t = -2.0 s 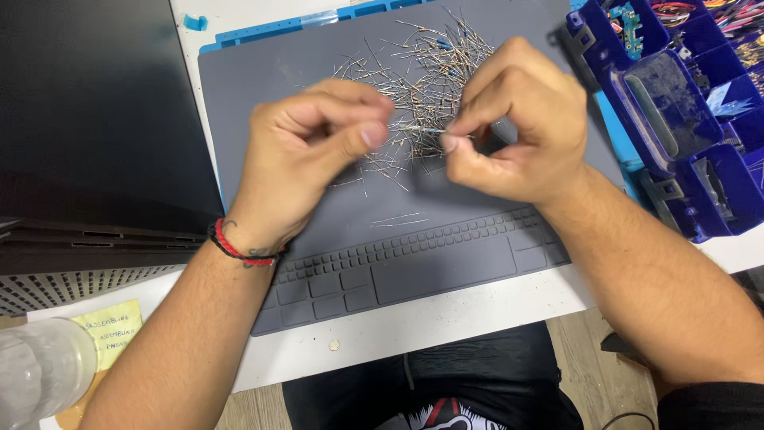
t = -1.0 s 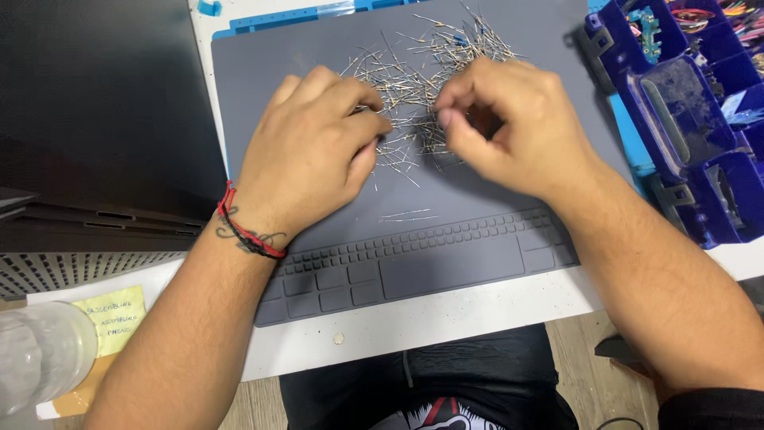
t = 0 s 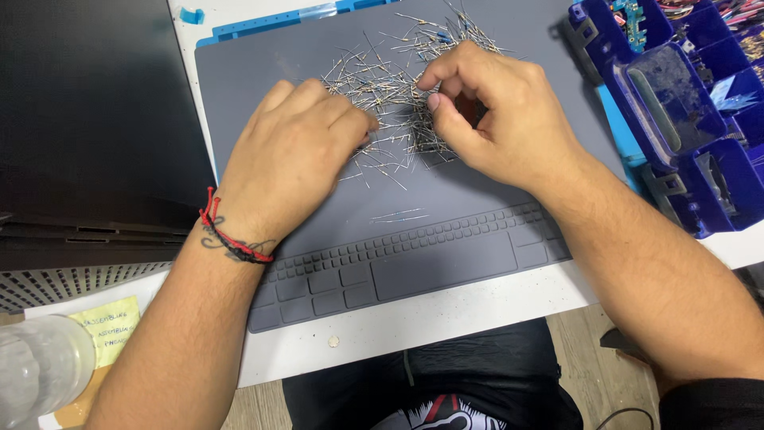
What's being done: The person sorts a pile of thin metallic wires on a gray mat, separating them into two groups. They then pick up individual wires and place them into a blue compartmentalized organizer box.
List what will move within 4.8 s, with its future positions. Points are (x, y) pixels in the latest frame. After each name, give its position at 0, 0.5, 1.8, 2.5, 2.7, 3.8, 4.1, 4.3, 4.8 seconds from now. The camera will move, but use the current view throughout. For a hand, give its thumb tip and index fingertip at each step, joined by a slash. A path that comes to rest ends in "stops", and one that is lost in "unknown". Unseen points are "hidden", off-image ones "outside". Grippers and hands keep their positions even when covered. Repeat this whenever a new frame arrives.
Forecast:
pile of thin metal wires: (403, 96) (403, 96) (386, 100) (358, 108) stops
thin wire resistor: (396, 180) (401, 205) hidden hidden hidden hidden hidden hidden hidden
left hand: (357, 130)/(362, 131) (396, 212)/(394, 207) (377, 135)/(354, 121) (355, 118)/(344, 101) (357, 118)/(347, 75) (358, 90)/(361, 93) (361, 94)/(364, 97) (366, 98)/(364, 100) (362, 98)/(357, 102)
right hand: (436, 97)/(428, 89) (436, 99)/(431, 90) (397, 99)/(391, 89) (394, 86)/(396, 86) (401, 91)/(398, 85) (378, 91)/(391, 89) (386, 91)/(393, 91) (387, 91)/(399, 93) (397, 86)/(412, 87)

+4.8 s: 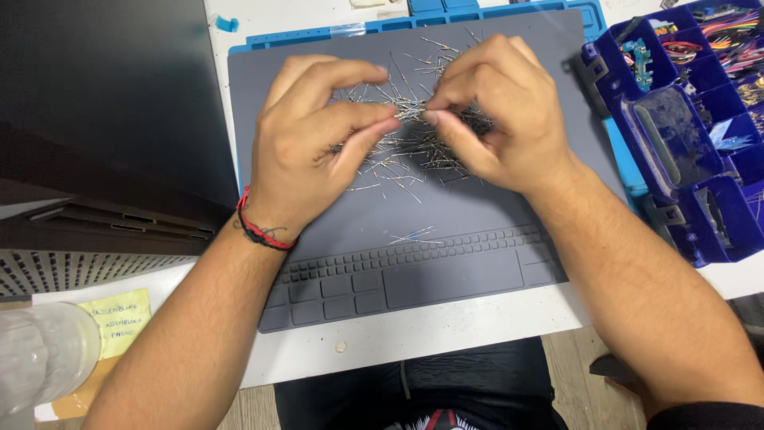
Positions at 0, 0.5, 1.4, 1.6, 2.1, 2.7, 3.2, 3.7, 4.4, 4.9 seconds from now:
thin wire resistor: (415, 112) (410, 226) hidden hidden hidden hidden hidden hidden hidden hidden
thin wire resistor: hidden hidden hidden hidden hidden (393, 120) (399, 118) (404, 119) (410, 127) (410, 121)
left hand: (395, 114)/(390, 118) (351, 84)/(362, 81) (376, 114)/(377, 113) (383, 137)/(381, 140) (377, 136)/(378, 135) (385, 119)/(379, 121) (389, 112)/(384, 121) (397, 113)/(391, 117) (400, 118)/(395, 119) (395, 115)/(397, 121)
right hand: (427, 105)/(440, 107) (424, 219)/(433, 226) (411, 180)/(414, 180) (419, 124)/(416, 117) (403, 111)/(419, 122) (403, 124)/(405, 113) (406, 116)/(418, 117) (410, 118)/(415, 113) (418, 119)/(422, 124) (419, 115)/(425, 120)

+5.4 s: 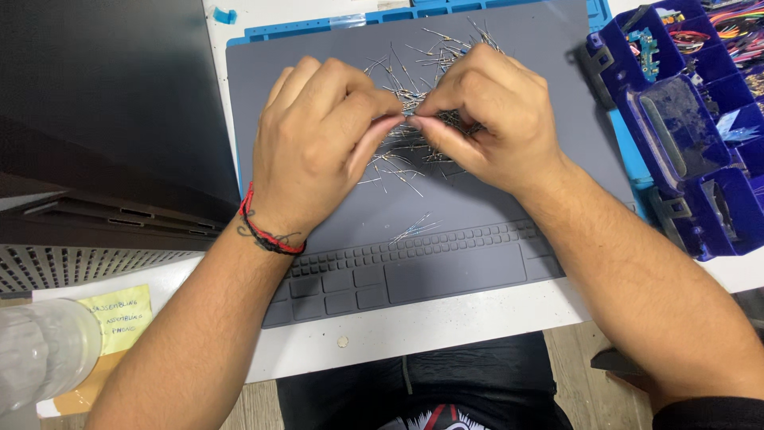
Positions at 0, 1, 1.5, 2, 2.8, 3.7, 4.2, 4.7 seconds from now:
thin wire resistor: (408, 115) (395, 112) (388, 216) (404, 230) hidden hidden hidden hidden
thin wire resistor: hidden hidden hidden hidden (412, 82) (389, 106) (387, 97) (397, 115)
left hand: (402, 106)/(393, 109) (382, 106)/(379, 114) (389, 220)/(390, 232) (409, 246)/(395, 235) (394, 178)/(390, 193) (378, 108)/(376, 111) (375, 98)/(372, 105) (382, 101)/(386, 112)
right hand: (409, 113)/(427, 115) (458, 62)/(464, 44) (417, 88)/(422, 91) (428, 81)/(431, 86) (431, 90)/(426, 79) (397, 103)/(398, 83) (395, 97)/(399, 90) (405, 111)/(416, 111)

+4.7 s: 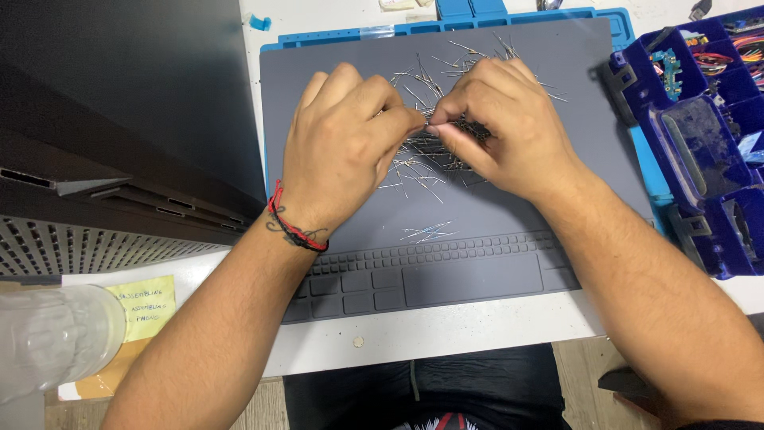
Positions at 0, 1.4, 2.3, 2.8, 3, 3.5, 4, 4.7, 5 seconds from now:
small bunch of blue resistor wires: (427, 233) (432, 229) (417, 189) (484, 188) (707, 129) outside hidden hidden hidden
thin wire resistor: (426, 124) (427, 228) hidden hidden hidden hidden hidden hidden hidden
thin wire resistor: hidden hidden hidden hidden (433, 230) (433, 230) (433, 230) (424, 227) (465, 216)
left hand: (413, 110)/(416, 121) (435, 117)/(396, 117) (435, 125)/(418, 113) (407, 142)/(391, 132) (412, 147)/(394, 137) (421, 166)/(405, 156) (415, 144)/(396, 145) (415, 134)/(393, 133) (409, 140)/(388, 139)
right hand: (434, 120)/(444, 121) (434, 232)/(437, 226) (431, 216)/(423, 212) (510, 175)/(489, 226) (719, 171)/(720, 138) outside outside (430, 222)/(452, 223) (472, 225)/(472, 209)

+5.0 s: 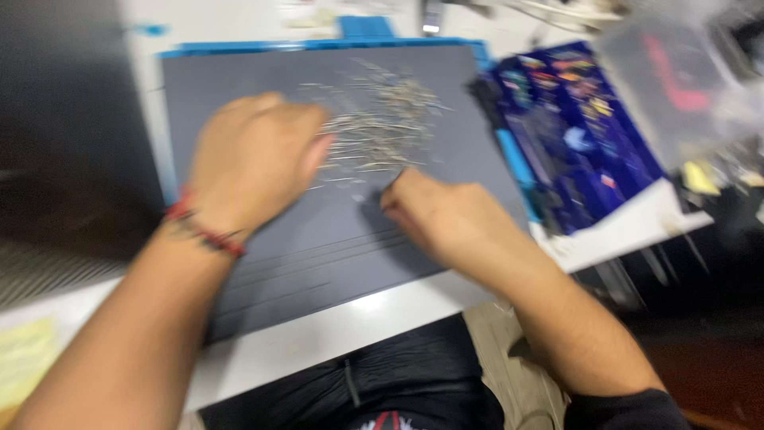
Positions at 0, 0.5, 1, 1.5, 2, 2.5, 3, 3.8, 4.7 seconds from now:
pile of thin metal wires: (372, 125) (372, 125) (372, 125) (372, 125) (348, 127) (347, 123) (349, 125) stops
thin wire resistor: (387, 208) (638, 134) hidden hidden hidden hidden hidden hidden hidden
left hand: (328, 143)/(308, 143) (327, 147)/(317, 136) (326, 144)/(315, 138) (338, 157)/(327, 140) (380, 206)/(371, 156) (377, 198)/(377, 144) (364, 186)/(327, 175) (357, 170)/(333, 145) (364, 131)/(347, 141)
right hand: (394, 215)/(392, 201) (655, 137)/(647, 133) (524, 102)/(531, 76) (385, 139)/(382, 119) (391, 144)/(397, 138) (395, 147)/(397, 145) (396, 145)/(383, 145) (377, 141)/(380, 137) (374, 139)/(379, 142)

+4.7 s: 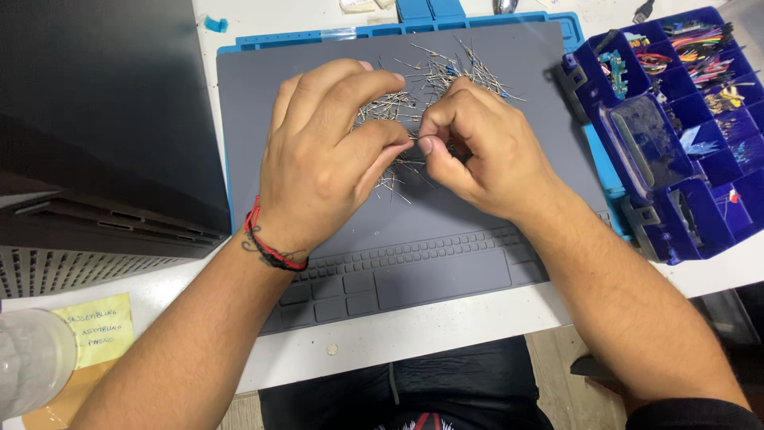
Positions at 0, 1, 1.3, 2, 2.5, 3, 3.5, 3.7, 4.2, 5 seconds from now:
thin wire resistor: (415, 139) (412, 140) (420, 147) (428, 141) (494, 101) (431, 137) (432, 137) (482, 99) hidden hidden
left hand: (413, 129)/(393, 140) (399, 129)/(394, 136) (408, 141)/(401, 144) (404, 133)/(399, 139) (371, 97)/(374, 112) (411, 131)/(407, 138) (411, 132)/(405, 142) (404, 122)/(395, 129) (403, 125)/(394, 133) (400, 132)/(391, 143)
right hand: (425, 136)/(431, 140) (420, 151)/(439, 123) (424, 146)/(438, 140) (428, 141)/(454, 138) (493, 70)/(519, 89) (430, 138)/(434, 131) (431, 132)/(435, 130) (472, 102)/(478, 98) outside outside

